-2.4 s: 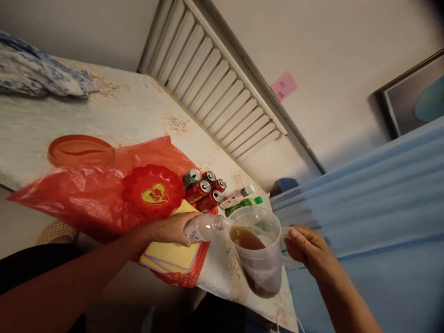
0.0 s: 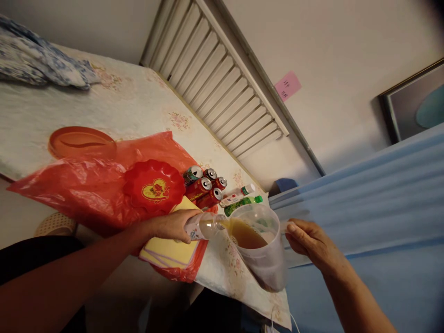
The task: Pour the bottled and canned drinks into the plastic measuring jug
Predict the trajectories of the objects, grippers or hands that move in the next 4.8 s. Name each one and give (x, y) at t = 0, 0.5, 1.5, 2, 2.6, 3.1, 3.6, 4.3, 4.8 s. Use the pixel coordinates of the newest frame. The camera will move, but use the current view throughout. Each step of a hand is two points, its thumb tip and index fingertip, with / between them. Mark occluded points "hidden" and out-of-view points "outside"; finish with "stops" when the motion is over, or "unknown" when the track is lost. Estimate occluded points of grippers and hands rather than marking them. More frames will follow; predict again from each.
clear plastic measuring jug: (258, 246) (258, 247) (254, 247) (244, 245) (264, 183) (181, 163) (172, 165) stops
clear bottle with pink fruit label: (201, 227) (201, 226) (201, 226) (201, 226) (201, 232) (198, 235) (200, 236) (202, 255) (203, 234)
white bottle cap: hidden hidden hidden hidden hidden hidden hidden (195, 222) (206, 219)
left hand: (188, 240)/(207, 218) (187, 240)/(207, 218) (186, 241)/(207, 217) (186, 241)/(206, 217) (185, 251)/(204, 221) (180, 257)/(199, 226) (181, 257)/(199, 227) (184, 271)/(205, 243) (187, 252)/(205, 221)
right hand: (286, 223)/(295, 240) (286, 223)/(295, 240) (285, 229)/(291, 248) (282, 239)/(283, 260) (308, 188)/(312, 204) (217, 158)/(221, 172) (204, 166)/(195, 179) unknown

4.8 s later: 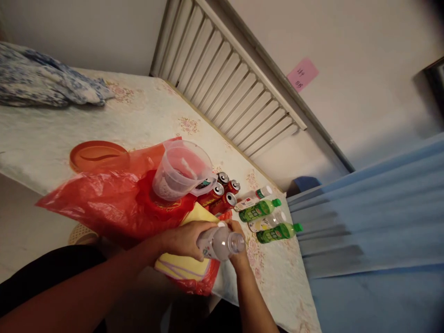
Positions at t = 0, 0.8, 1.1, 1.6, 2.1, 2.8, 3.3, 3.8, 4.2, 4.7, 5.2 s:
clear bottle with pink fruit label: (217, 243) (220, 229) (219, 230) (219, 229) (221, 230) (268, 259) (292, 273) (288, 250) (285, 245) (283, 242) (283, 241)
white bottle cap: (219, 229) (247, 226) (244, 228) (241, 226) (242, 222) (298, 257) (321, 276) (310, 249) (304, 242) (302, 240) (301, 238)
left hand: (201, 263)/(219, 229) (209, 245)/(221, 218) (209, 245)/(222, 220) (209, 245)/(220, 222) (210, 246)/(222, 221) (203, 225)/(202, 224) (199, 224)/(199, 222) (197, 224)/(196, 219) (196, 225)/(198, 220) (194, 224)/(196, 217) (194, 223)/(195, 216)

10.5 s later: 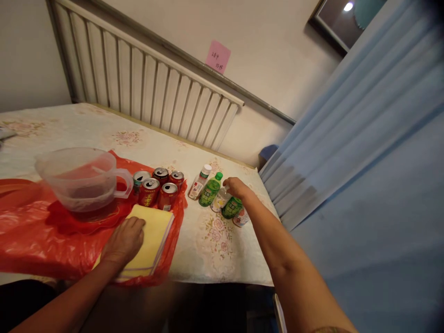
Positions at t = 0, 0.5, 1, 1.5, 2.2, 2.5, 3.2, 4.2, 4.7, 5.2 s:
right hand: (229, 191)/(222, 186) (226, 189)/(223, 183) (229, 190)/(223, 183) (227, 190)/(223, 181) (219, 232)/(215, 225) (218, 240)/(212, 239) (218, 241)/(212, 240) (217, 242)/(212, 242) (218, 241)/(213, 238) (214, 240)/(212, 237)

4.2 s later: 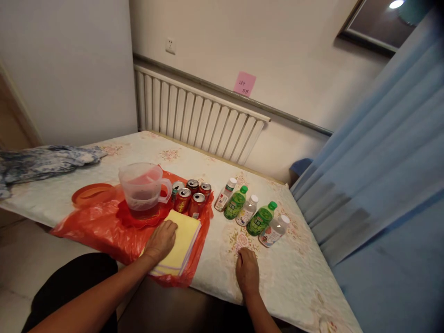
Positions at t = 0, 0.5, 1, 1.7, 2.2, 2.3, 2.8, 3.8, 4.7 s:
red drink can: (196, 205) (196, 205) (196, 205) (197, 205) (199, 204) (199, 205) (181, 221) (179, 226) (179, 225)
left hand: (173, 232)/(177, 232) (177, 228)/(179, 230) (179, 228)/(182, 232) (177, 229)/(180, 231) (178, 228)/(182, 225) (179, 228)/(183, 219) (178, 236)/(188, 213) (173, 243)/(184, 223) (177, 240)/(186, 218)
right hand: (242, 256)/(237, 255) (242, 256)/(238, 251) (239, 253)/(237, 250) (194, 205)/(207, 198) (196, 205)/(208, 195) (196, 206)/(208, 195) (177, 225)/(191, 205) (176, 236)/(189, 214) (172, 236)/(186, 211)

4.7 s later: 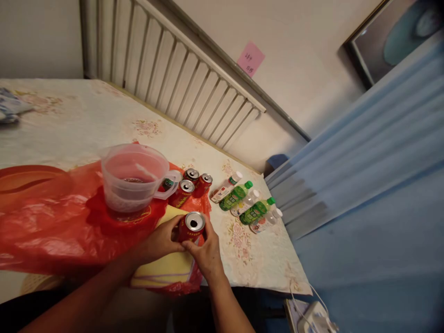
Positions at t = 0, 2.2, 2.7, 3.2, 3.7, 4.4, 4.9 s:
red drink can: (191, 228) (189, 230) (187, 230) (186, 231) (186, 230) (180, 233) (179, 233)
right hand: (184, 242)/(197, 211) (181, 245)/(195, 215) (181, 245)/(193, 215) (180, 246)/(192, 215) (180, 245)/(193, 214) (179, 180)/(181, 173) (161, 174)/(165, 195)

